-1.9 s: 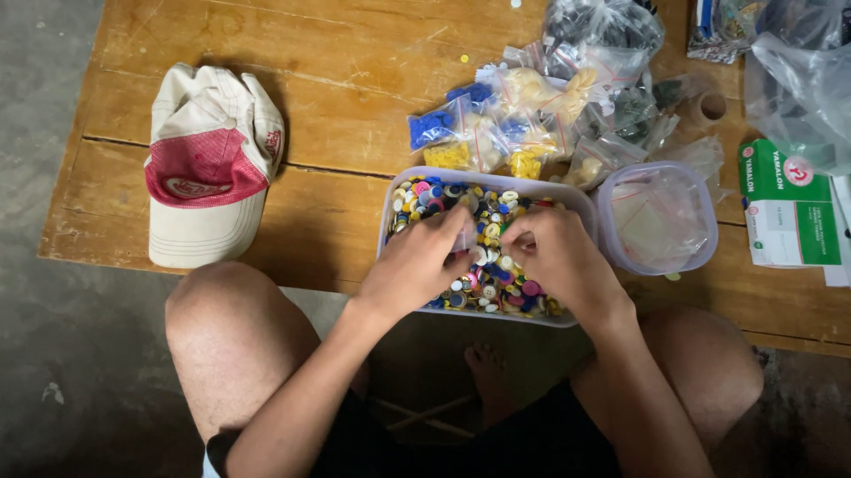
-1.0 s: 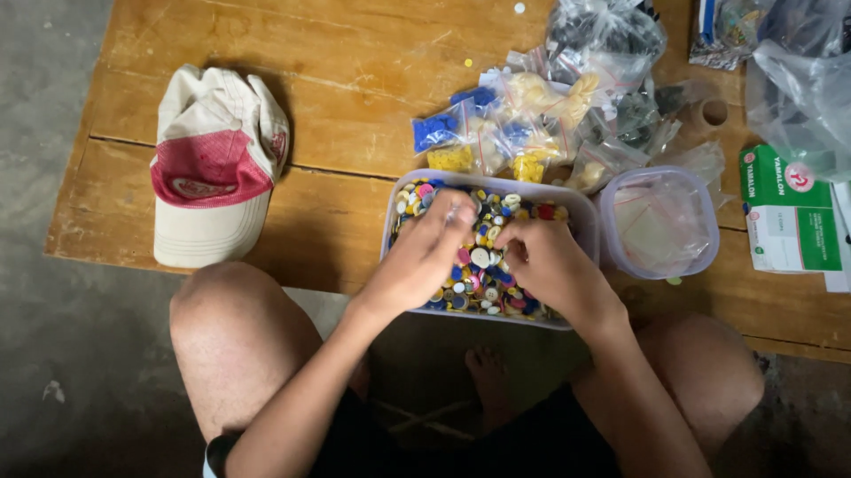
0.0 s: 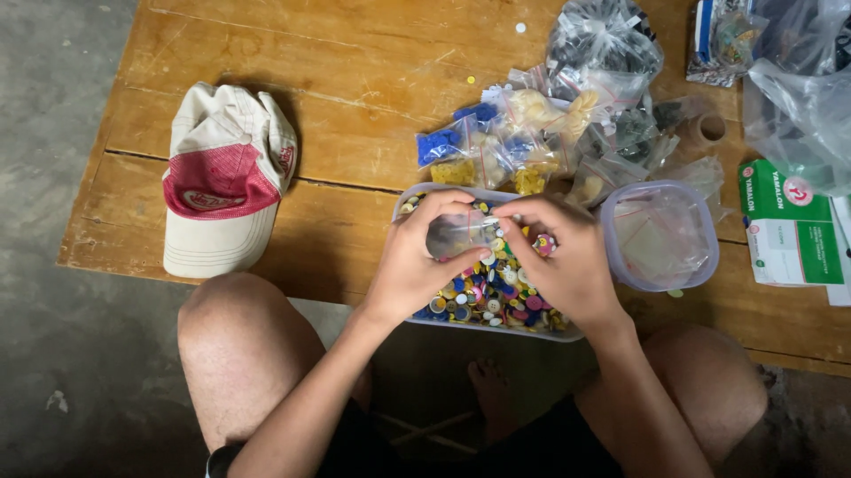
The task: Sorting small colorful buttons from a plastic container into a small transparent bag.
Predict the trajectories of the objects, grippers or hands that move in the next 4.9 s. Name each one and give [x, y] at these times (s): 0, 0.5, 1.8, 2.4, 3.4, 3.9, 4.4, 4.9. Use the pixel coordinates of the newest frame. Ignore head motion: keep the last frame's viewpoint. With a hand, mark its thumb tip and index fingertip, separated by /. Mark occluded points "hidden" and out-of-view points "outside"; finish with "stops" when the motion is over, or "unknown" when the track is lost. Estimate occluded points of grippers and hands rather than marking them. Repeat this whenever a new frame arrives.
small transparent zip bag: [460, 234] [456, 235] [449, 230] [471, 236] [453, 220] [462, 232] [459, 231] [423, 211]
white round button: hidden hidden hidden hidden [490, 244] [500, 217] hidden hidden
left hand: [484, 254]/[475, 198] [485, 252]/[476, 204] [464, 238]/[471, 207] [463, 254]/[470, 231] [444, 201]/[469, 205] [477, 225]/[488, 217] [487, 236]/[490, 217] [448, 207]/[432, 181]
right hand: [504, 222]/[493, 211] [498, 227]/[483, 219] [497, 293]/[499, 291] [507, 255]/[488, 250] [501, 242]/[493, 234] [508, 224]/[501, 206] [496, 229]/[473, 206] [440, 284]/[438, 275]

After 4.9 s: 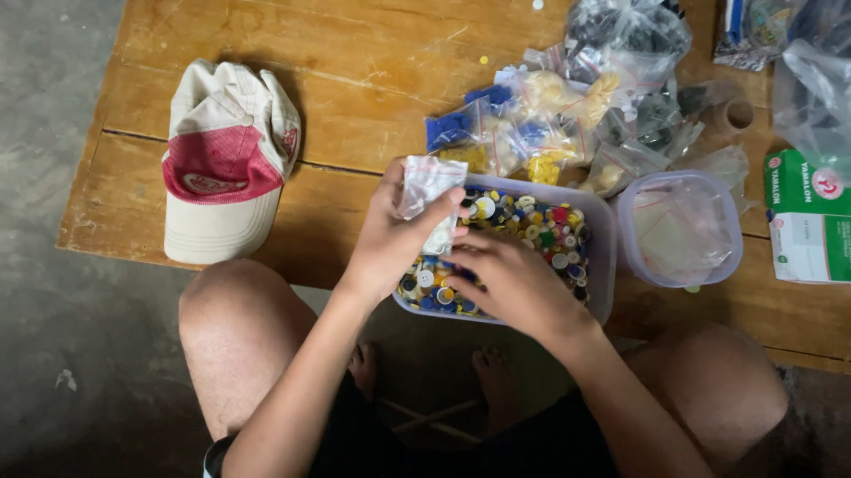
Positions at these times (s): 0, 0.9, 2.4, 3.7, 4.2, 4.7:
small transparent zip bag: [432, 199] [433, 204] [458, 217] [429, 197] [424, 198] [418, 201]
left hand: [459, 196]/[442, 167] [470, 203]/[450, 174] [481, 223]/[475, 197] [449, 181]/[441, 151] [422, 172]/[432, 152] [403, 161]/[448, 155]
right hand: [449, 275]/[446, 266] [454, 256]/[448, 253] [514, 211]/[506, 195] [471, 249]/[457, 240] [455, 239]/[454, 241] [461, 235]/[460, 231]

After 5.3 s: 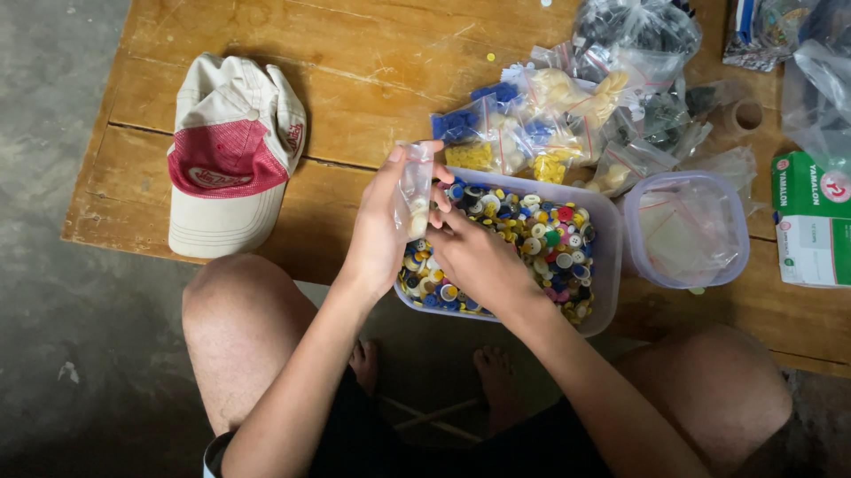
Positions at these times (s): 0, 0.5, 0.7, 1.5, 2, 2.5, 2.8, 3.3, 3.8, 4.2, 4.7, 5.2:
small transparent zip bag: [414, 191] [438, 183] [444, 192] [474, 208] [477, 215] [484, 237] [477, 225] [477, 229] [470, 243] [460, 216] [435, 194] [430, 211]
small white button: hidden [467, 231] [490, 211] hidden hidden hidden hidden hidden hidden hidden hidden hidden
left hand: [398, 152]/[443, 147] [437, 168]/[455, 152] [477, 198]/[463, 153] [502, 226]/[492, 173] [502, 222]/[500, 195] [497, 253]/[503, 205] [478, 235]/[497, 197] [477, 245]/[488, 214] [464, 252]/[474, 224] [474, 224]/[482, 196] [461, 182]/[466, 167] [427, 161]/[447, 169]
right hand: [442, 242]/[431, 235] [449, 237]/[444, 230] [491, 223]/[496, 201] [526, 209]/[502, 171] [523, 274]/[530, 263] [533, 219]/[533, 217] [543, 212]/[528, 208] [528, 220]/[520, 218] [541, 238]/[550, 242] [502, 235]/[489, 219] [456, 274]/[439, 272] [435, 296]/[429, 268]

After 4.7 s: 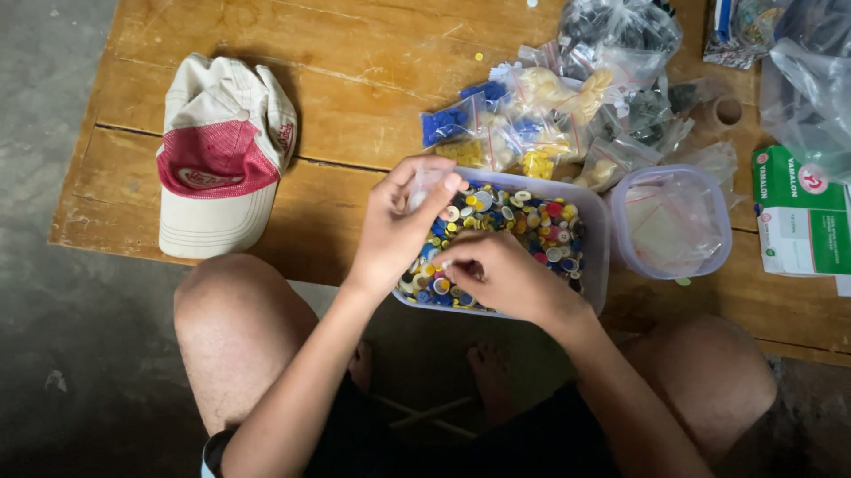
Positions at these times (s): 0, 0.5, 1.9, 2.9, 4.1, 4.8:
small transparent zip bag: [425, 190] [421, 207] [445, 204] [434, 200] [446, 202] [451, 205]
left hand: [451, 178]/[455, 163] [417, 157]/[436, 165] [474, 209]/[467, 181] [440, 172]/[456, 176] [465, 187]/[465, 170] [459, 213]/[468, 177]
right hand: [448, 269]/[431, 268] [427, 291]/[421, 264] [489, 216]/[473, 196] [510, 240]/[516, 242] [493, 239]/[478, 222] [478, 243]/[474, 229]

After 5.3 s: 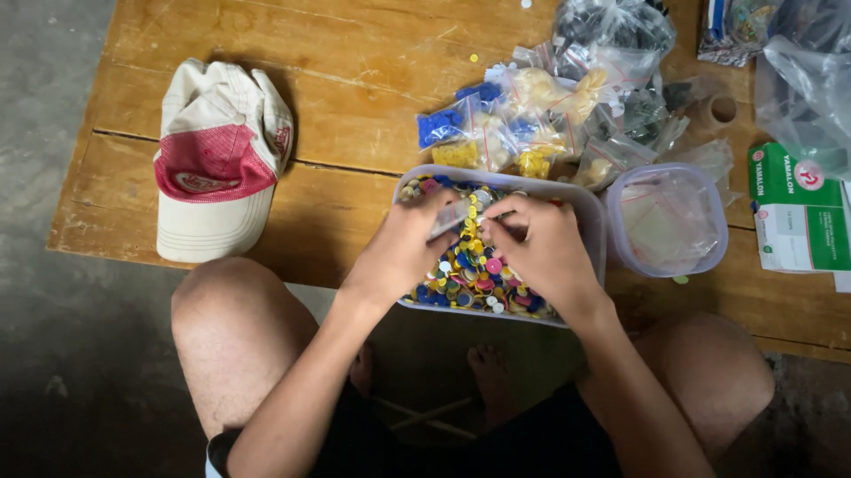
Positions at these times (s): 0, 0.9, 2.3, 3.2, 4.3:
small transparent zip bag: [449, 218] [448, 208] [453, 204] [458, 217] [466, 233]
white round button: [483, 220] [499, 195] hidden hidden hidden
left hand: [456, 236]/[462, 205] [455, 190]/[475, 195] [450, 182]/[475, 185] [483, 222]/[483, 194] [481, 235]/[479, 227]
right hand: [488, 223]/[485, 215] [506, 205]/[499, 191] [505, 248]/[506, 241] [466, 273]/[462, 272] [492, 254]/[482, 254]

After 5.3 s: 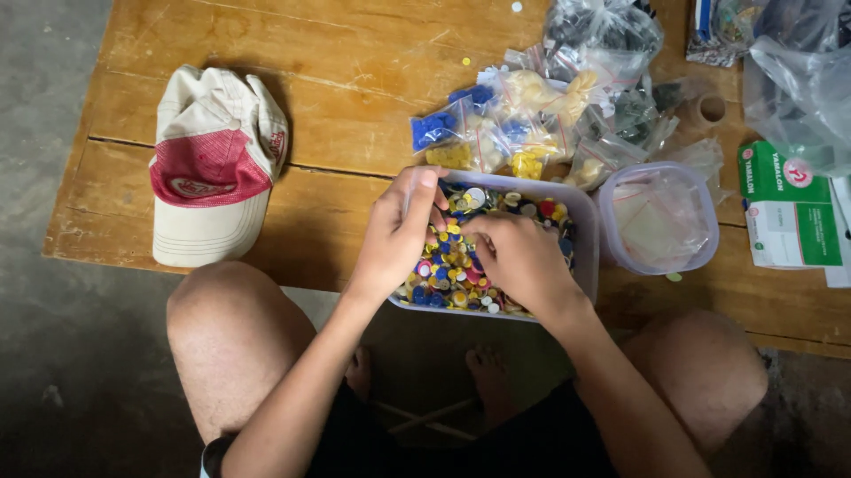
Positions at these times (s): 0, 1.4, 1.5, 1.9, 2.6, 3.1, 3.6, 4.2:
small transparent zip bag: [423, 202] [438, 212] [434, 211] [434, 207] [432, 214] [435, 208] [451, 217] [440, 214]
small pale yellowish button: hidden hidden [470, 220] [493, 202] [475, 215] [471, 199] [473, 213] hidden
left hand: [428, 176]/[448, 178] [462, 212]/[462, 203] [464, 218]/[464, 203] [469, 219]/[465, 195] [463, 218]/[467, 207] [470, 207]/[469, 193] [484, 228]/[489, 235] [467, 199]/[482, 204]
right hand: [480, 240]/[466, 233] [465, 233]/[462, 224] [472, 229]/[471, 218] [498, 210]/[481, 184] [484, 217]/[485, 220] [482, 198]/[486, 200] [483, 204]/[484, 215] [486, 192]/[471, 192]

